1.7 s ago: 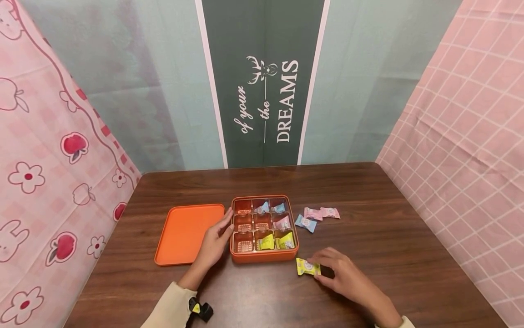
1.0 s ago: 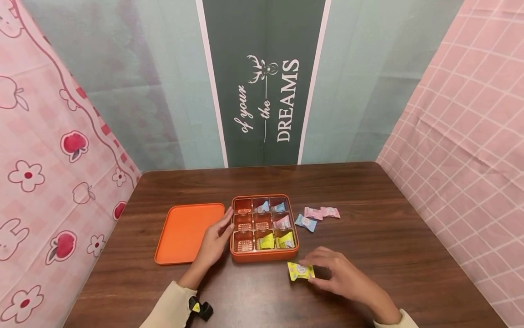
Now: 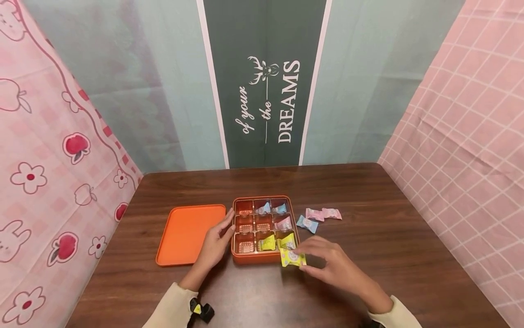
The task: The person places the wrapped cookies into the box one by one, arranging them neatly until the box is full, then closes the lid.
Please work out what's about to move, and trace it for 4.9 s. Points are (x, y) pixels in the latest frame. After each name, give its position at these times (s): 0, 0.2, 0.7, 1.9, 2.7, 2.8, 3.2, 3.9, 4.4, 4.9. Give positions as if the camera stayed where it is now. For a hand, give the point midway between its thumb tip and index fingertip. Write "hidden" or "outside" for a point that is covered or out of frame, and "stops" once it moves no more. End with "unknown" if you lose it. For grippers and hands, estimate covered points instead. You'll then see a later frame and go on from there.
yellow wrapped cookie: (293, 258) (290, 254) (280, 249) (265, 241) (257, 241) (257, 241) (254, 241) (250, 241) (247, 242) (244, 244)
right hand: (302, 264) (299, 261) (288, 255) (273, 245) (264, 247) (264, 247) (260, 246) (257, 247) (253, 248) (249, 249)

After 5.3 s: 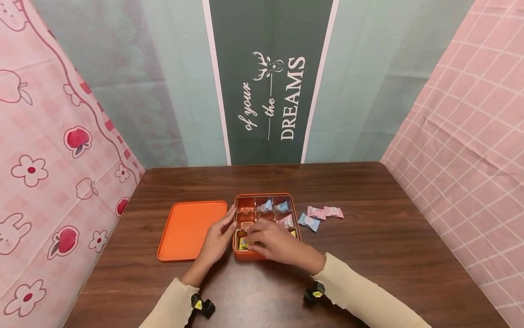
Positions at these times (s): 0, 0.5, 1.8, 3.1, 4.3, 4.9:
right hand: (250, 249) (251, 250) (275, 221) (315, 221) (316, 223) (315, 215)

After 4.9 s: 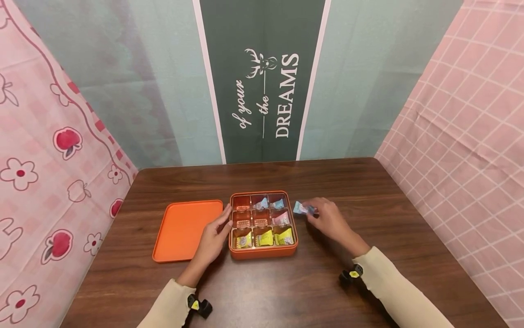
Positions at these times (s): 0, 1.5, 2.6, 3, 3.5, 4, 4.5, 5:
blue wrapped cookie: (305, 210) (284, 196) (266, 196) (259, 198) (253, 200) (249, 200) (247, 202) (246, 204)
right hand: (311, 212) (290, 199) (271, 198) (263, 200) (255, 203) (252, 203) (250, 204) (248, 205)

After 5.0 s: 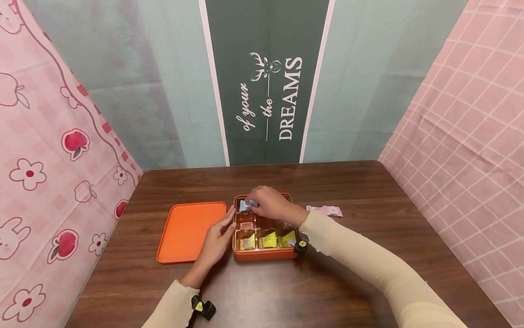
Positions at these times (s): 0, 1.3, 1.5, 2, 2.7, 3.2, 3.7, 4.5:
right hand: (251, 207) (247, 208) (246, 209) (246, 210) (258, 204) (271, 203) (285, 203) (308, 205)

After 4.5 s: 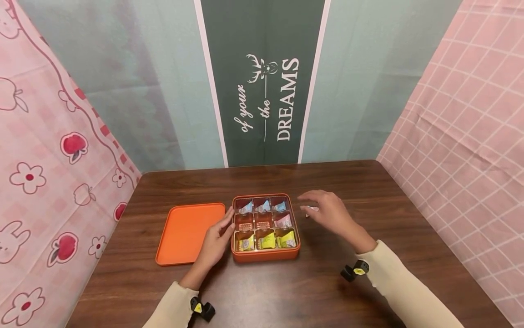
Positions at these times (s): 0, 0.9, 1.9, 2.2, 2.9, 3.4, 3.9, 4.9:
pink wrapped cookie: (312, 212) (315, 212) (313, 213) (312, 214) (311, 208) (308, 200) (300, 200) (283, 205)
right hand: (306, 205) (321, 208) (320, 215) (320, 216) (319, 211) (315, 204) (308, 204) (289, 209)

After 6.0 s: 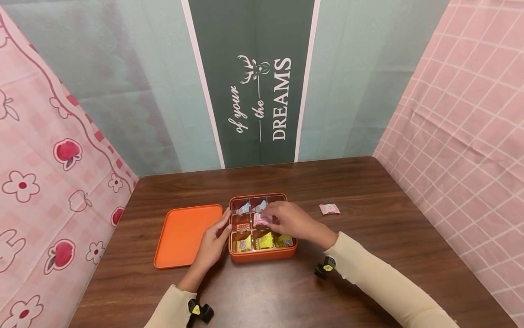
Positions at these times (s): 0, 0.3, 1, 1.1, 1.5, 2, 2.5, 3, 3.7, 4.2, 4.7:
right hand: (268, 225) (266, 226) (265, 231) (264, 231) (264, 229) (273, 222) (286, 217) (300, 214) (319, 212) (328, 211) (330, 215)

